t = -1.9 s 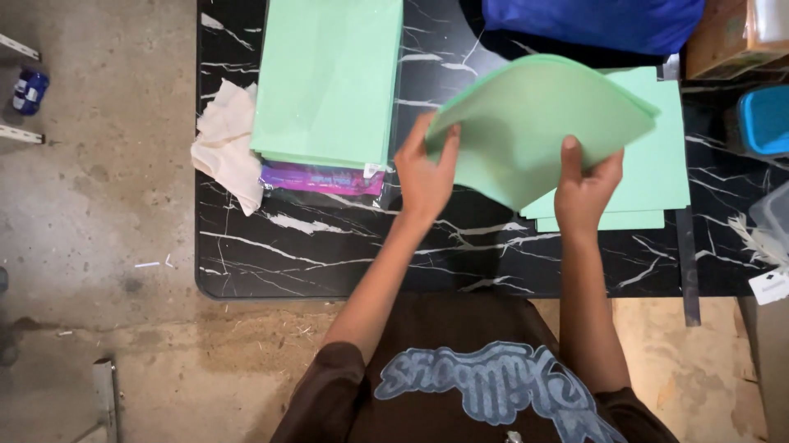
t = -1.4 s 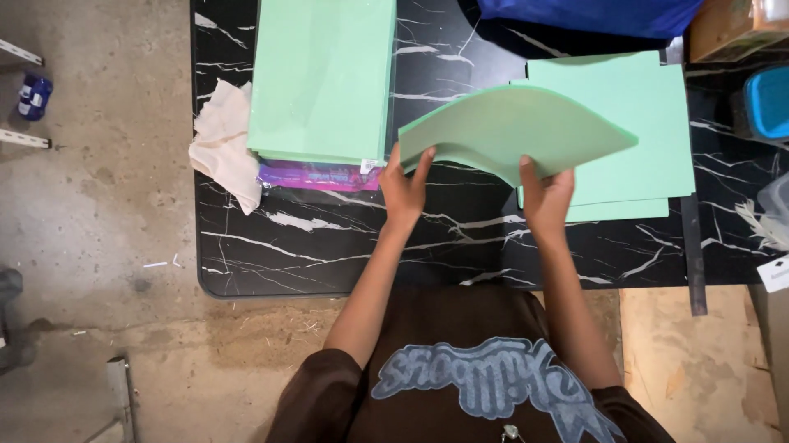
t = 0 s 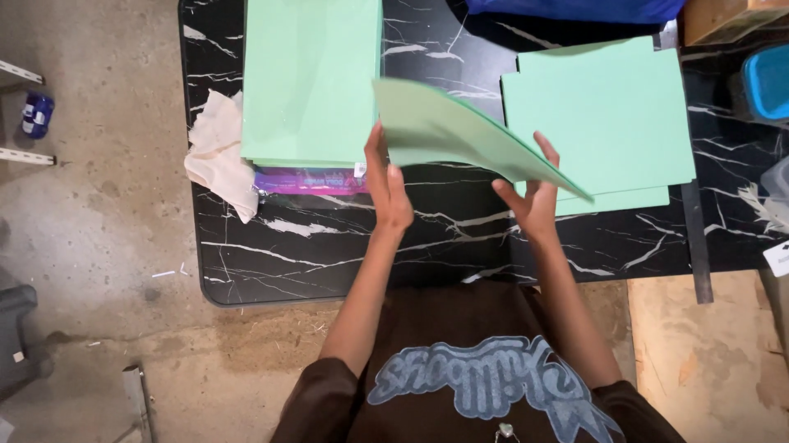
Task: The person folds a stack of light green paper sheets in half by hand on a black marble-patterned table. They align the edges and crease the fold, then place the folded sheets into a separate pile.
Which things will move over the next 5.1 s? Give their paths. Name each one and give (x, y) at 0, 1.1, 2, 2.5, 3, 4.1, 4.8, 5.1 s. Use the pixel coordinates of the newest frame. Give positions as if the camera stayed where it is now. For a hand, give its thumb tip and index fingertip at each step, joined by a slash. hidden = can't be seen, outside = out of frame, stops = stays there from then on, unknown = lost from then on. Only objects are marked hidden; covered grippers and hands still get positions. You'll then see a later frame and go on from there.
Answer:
sheaf of light green paper: (469, 135) (508, 116) (504, 138) (496, 133) (490, 148) (496, 127) (494, 111) (490, 129)
left hand: (392, 162)/(377, 122) (432, 114)/(424, 104) (403, 114)/(385, 100) (392, 108)/(379, 99) (424, 123)/(432, 106) (431, 153)/(423, 143) (426, 143)/(409, 120) (419, 157)/(415, 148)
right hand: (492, 182)/(530, 140) (553, 131)/(550, 133) (613, 90)/(588, 99) (616, 88)/(604, 81) (584, 87)/(570, 99) (510, 152)/(518, 142) (503, 156)/(530, 119) (515, 151)/(529, 130)

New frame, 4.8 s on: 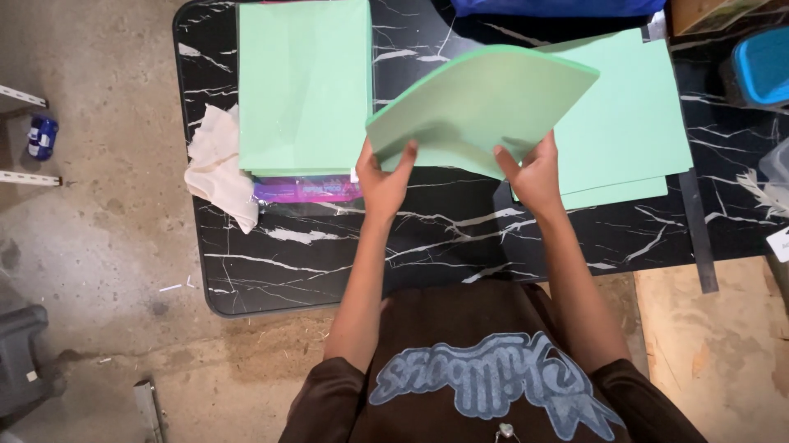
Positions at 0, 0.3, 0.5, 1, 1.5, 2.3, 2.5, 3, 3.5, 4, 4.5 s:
sheaf of light green paper: (481, 108) (479, 127) (480, 121) (469, 124) (420, 88) (364, 95) (363, 95) (385, 134) (384, 139) (385, 140) (392, 144)
left hand: (416, 143)/(398, 121) (411, 158)/(406, 149) (409, 163)/(404, 156) (411, 174)/(399, 164) (406, 178)/(399, 174) (365, 192)/(364, 198) (366, 191)/(365, 198) (377, 197)/(373, 197) (383, 205)/(377, 200) (385, 207)/(377, 203) (383, 211)/(379, 208)
right hand: (493, 152)/(518, 115) (505, 147)/(517, 126) (502, 151)/(516, 130) (504, 163)/(515, 152) (489, 159)/(490, 141) (515, 208)/(518, 155) (517, 206)/(515, 156) (525, 204)/(513, 155) (516, 202)/(515, 154) stops

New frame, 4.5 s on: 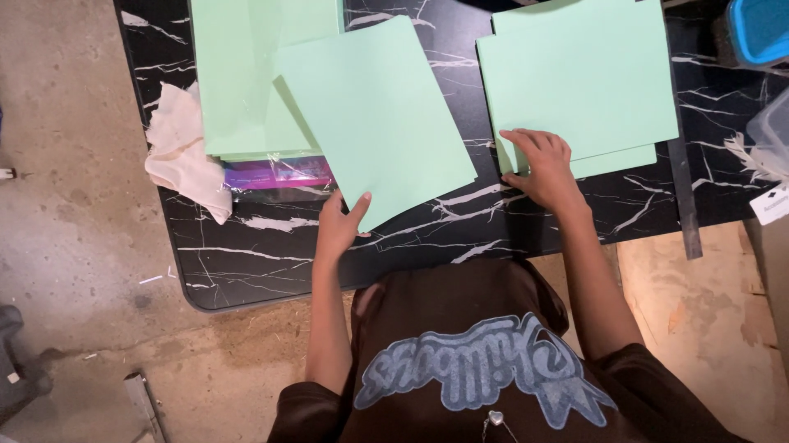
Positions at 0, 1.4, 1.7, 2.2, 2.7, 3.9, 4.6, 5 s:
sheaf of light green paper: (376, 121) (396, 135) (391, 134) (389, 123) (387, 118) (455, 102) (449, 95) (458, 129)
left hand: (369, 194)/(364, 190) (483, 57)/(486, 50) (480, 57)/(482, 59) (450, 53)/(447, 19) (349, 135)/(323, 130) (397, 95)/(350, 57) (407, 128)/(400, 124) (410, 167)/(405, 160)
right hand: (505, 182)/(502, 133) (516, 183)/(489, 128) (519, 186)/(484, 134) (500, 177)/(487, 113) (424, 139)/(451, 93) (513, 97)/(541, 51) (491, 132)/(492, 120) (485, 163)/(485, 160)

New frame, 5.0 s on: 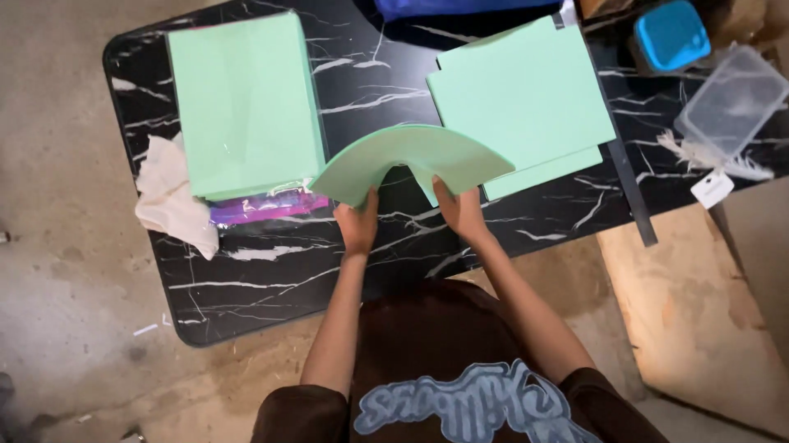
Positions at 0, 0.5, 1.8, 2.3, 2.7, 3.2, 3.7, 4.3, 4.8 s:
sheaf of light green paper: (409, 150) (420, 195) (505, 114) (493, 111) (490, 108) (490, 109) (492, 108) (484, 110) (485, 109)
left hand: (372, 188)/(367, 183) (378, 215)/(364, 206) (465, 145)/(452, 140) (457, 143)/(442, 140) (452, 139)/(435, 124) (454, 141)/(438, 126) (461, 188)/(451, 203) (457, 196)/(450, 199) (454, 197)/(449, 198)
right hand: (435, 176)/(437, 174) (446, 208)/(450, 204) (570, 90)/(566, 91) (558, 96)/(555, 91) (555, 108)/(555, 96) (553, 109)/(553, 95) (578, 135)/(583, 136) (561, 158)/(566, 161) (562, 159)/(568, 165)

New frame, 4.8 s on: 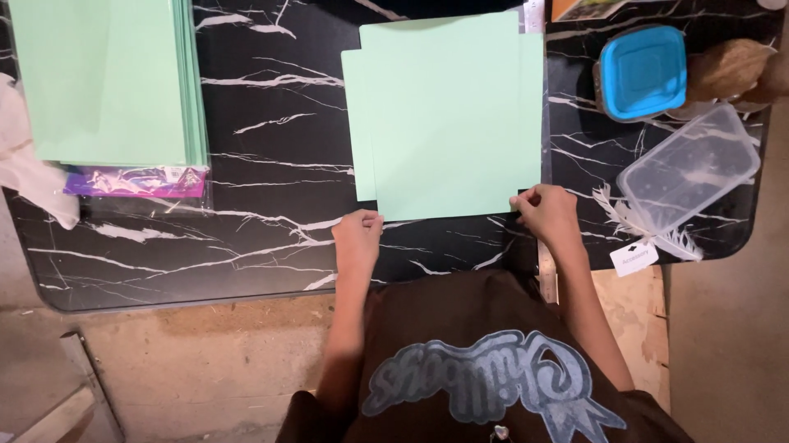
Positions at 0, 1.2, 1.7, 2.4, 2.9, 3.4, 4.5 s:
sheaf of light green paper: (445, 117) (446, 116) (446, 131) (446, 128) (447, 126) (446, 123) (450, 139)
left hand: (381, 218)/(377, 216) (383, 217)/(378, 222) (371, 77)/(361, 63) (405, 50)/(400, 21) (447, 45)/(437, 29) (437, 47)/(437, 27) (365, 69)/(367, 75)
right hand: (515, 199)/(522, 206) (515, 200)/(520, 201) (535, 62)/(539, 46) (516, 34)/(515, 2) (455, 232)/(428, 183) (452, 225)/(429, 177) (523, 48)/(523, 52)

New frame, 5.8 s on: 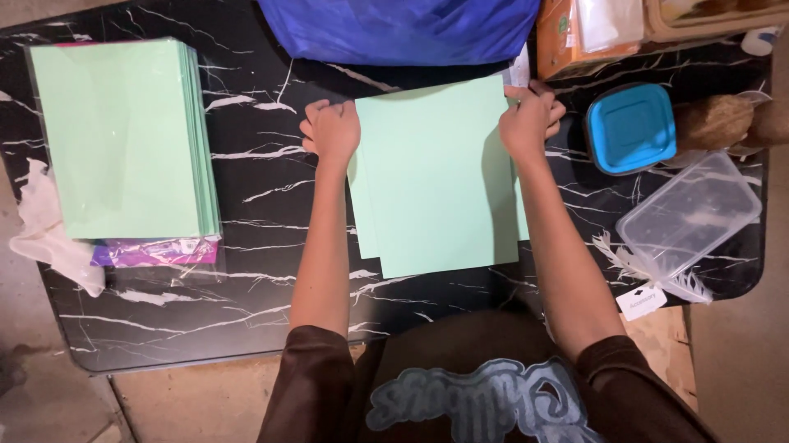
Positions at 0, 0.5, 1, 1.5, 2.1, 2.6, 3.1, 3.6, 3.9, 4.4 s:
left hand: (350, 104)/(353, 115) (346, 114)/(339, 104) (370, 260)/(370, 270) (370, 264)/(375, 266) (360, 260)/(345, 227) (357, 255)/(345, 235) (332, 172)/(345, 178) (343, 186)/(349, 180) (336, 161)/(320, 138) (340, 130)/(342, 110)
right hand: (515, 112)/(504, 95) (518, 112)/(517, 83) (526, 247)/(522, 241) (514, 247)/(514, 245) (522, 241)/(527, 206) (521, 241)/(532, 202) (529, 164)/(529, 153) (528, 164)/(529, 154) (521, 191)/(542, 146) (515, 243)/(509, 182)

